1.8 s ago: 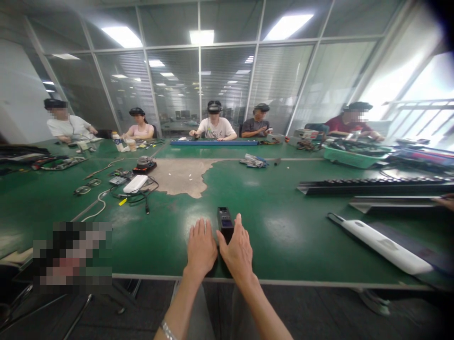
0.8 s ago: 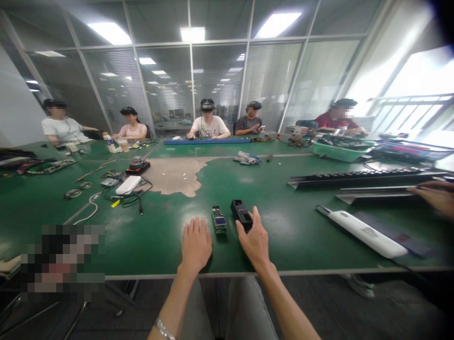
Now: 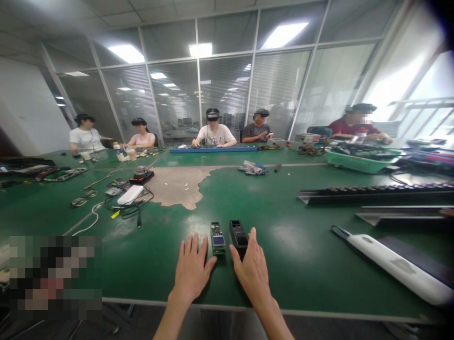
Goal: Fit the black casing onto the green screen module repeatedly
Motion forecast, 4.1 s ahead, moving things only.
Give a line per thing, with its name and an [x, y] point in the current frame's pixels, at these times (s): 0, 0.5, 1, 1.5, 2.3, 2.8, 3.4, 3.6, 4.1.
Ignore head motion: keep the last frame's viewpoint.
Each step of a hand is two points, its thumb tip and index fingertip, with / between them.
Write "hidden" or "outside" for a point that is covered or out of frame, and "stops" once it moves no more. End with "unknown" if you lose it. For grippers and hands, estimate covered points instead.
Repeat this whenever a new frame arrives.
black plastic casing: [239, 236] [239, 232] [239, 235] [237, 230] [217, 231] [217, 234] [220, 228] [234, 227] [235, 236]
left hand: [214, 256]/[208, 237] [216, 255]/[210, 236] [217, 252]/[206, 235] [213, 251]/[206, 236] [203, 250]/[200, 234] [203, 252]/[201, 234] [207, 252]/[203, 233] [212, 252]/[202, 233] [215, 255]/[200, 234]
right hand: [235, 245]/[255, 228] [236, 244]/[254, 227] [235, 245]/[255, 227] [235, 239]/[254, 223] [216, 240]/[232, 219] [214, 246]/[230, 227] [218, 238]/[237, 220] [230, 236]/[251, 221] [230, 244]/[252, 229]

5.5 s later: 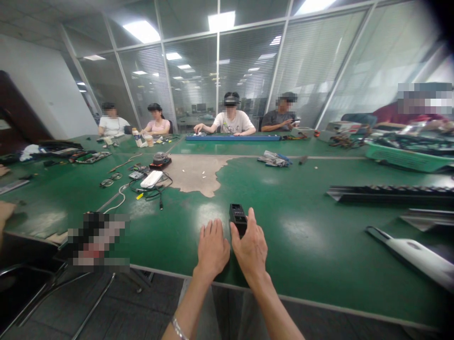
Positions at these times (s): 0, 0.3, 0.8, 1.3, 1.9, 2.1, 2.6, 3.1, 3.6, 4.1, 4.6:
black plastic casing: [238, 219] [237, 224] [238, 224] [239, 221] [259, 226] [257, 227] [257, 226] [256, 225] [252, 216] [238, 218] [237, 223]
left hand: [224, 239]/[221, 221] [224, 238]/[221, 221] [225, 238]/[221, 221] [227, 239]/[222, 221] [227, 238]/[222, 221] [232, 242]/[222, 221] [235, 240]/[222, 220] [235, 240]/[230, 225] [232, 240]/[229, 225] [224, 238]/[221, 222] [223, 237]/[220, 221]
right hand: [235, 224]/[252, 209] [234, 231]/[251, 215] [233, 231]/[252, 216] [236, 227]/[254, 212] [255, 233]/[276, 220] [254, 234]/[273, 220] [254, 235]/[274, 221] [253, 235]/[272, 221] [249, 224]/[272, 210] [234, 225]/[253, 210] [233, 233]/[250, 217]

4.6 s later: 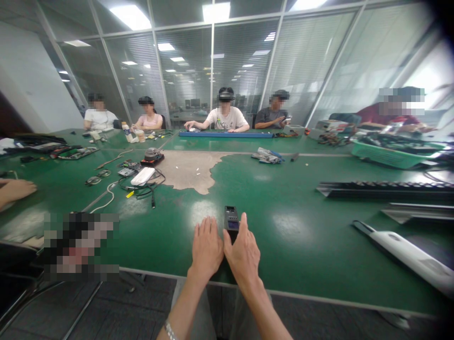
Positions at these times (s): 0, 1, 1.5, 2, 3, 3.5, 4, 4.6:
black plastic casing: [232, 221] [249, 210] [249, 222] [249, 221] [238, 219] [231, 223] stops
left hand: [218, 235]/[215, 219] [224, 237]/[220, 221] [224, 236]/[220, 221] stops
right hand: [228, 230]/[245, 214] [244, 220]/[268, 206] [247, 229]/[267, 215] [245, 230]/[265, 216] [235, 224]/[257, 208] [229, 230]/[247, 213] [228, 233]/[248, 218] [227, 226]/[246, 211]

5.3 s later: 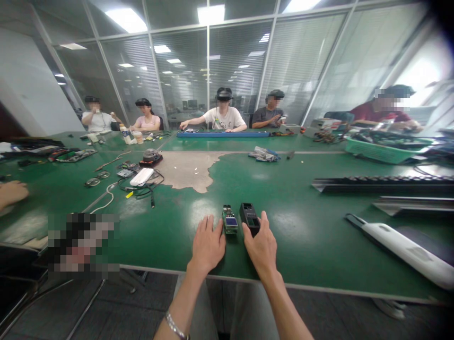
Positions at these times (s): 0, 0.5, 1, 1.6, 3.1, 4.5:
black plastic casing: [250, 218] [250, 219] [249, 219] [250, 218] [229, 216] [229, 214]
right hand: [247, 224]/[265, 211] [245, 226]/[267, 213] [248, 227]/[268, 214] [248, 227]/[268, 213] [226, 226]/[244, 210] [224, 223]/[241, 210]

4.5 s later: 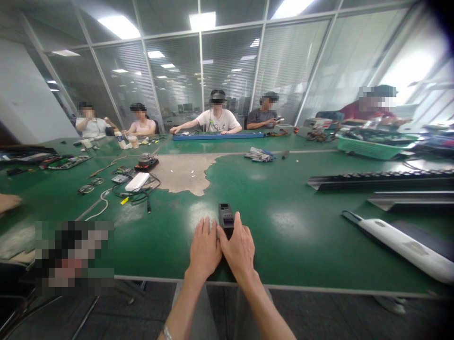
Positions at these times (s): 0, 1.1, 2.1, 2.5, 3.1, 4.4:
black plastic casing: [226, 217] [250, 220] [250, 221] [237, 213] [226, 220] [226, 221]
left hand: [218, 236]/[216, 221] [228, 238]/[217, 220] [225, 238]/[218, 222] [214, 238]/[213, 220] [212, 237]/[212, 220] [217, 235]/[215, 221]
right hand: [222, 226]/[239, 212] [246, 228]/[261, 216] [248, 229]/[264, 216] [236, 221]/[253, 206] [224, 226]/[240, 209] [223, 229]/[238, 214]

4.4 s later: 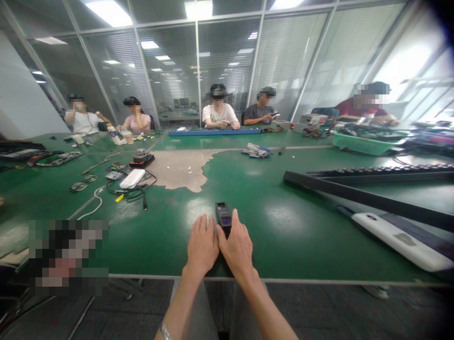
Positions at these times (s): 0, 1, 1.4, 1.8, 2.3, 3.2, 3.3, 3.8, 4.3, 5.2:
black plastic casing: [224, 217] [250, 213] [248, 214] [250, 215] [249, 215] [224, 213] [224, 216] stops
left hand: [215, 231]/[213, 218] [226, 233]/[215, 217] [225, 232]/[216, 218] unknown
right hand: [221, 225]/[236, 210] [247, 219]/[261, 208] [246, 222]/[259, 210] [246, 223]/[265, 210] [247, 223]/[262, 210] [223, 220]/[238, 202] [223, 222]/[237, 204] [222, 228]/[237, 210] [221, 226]/[236, 209] [226, 223]/[242, 205]

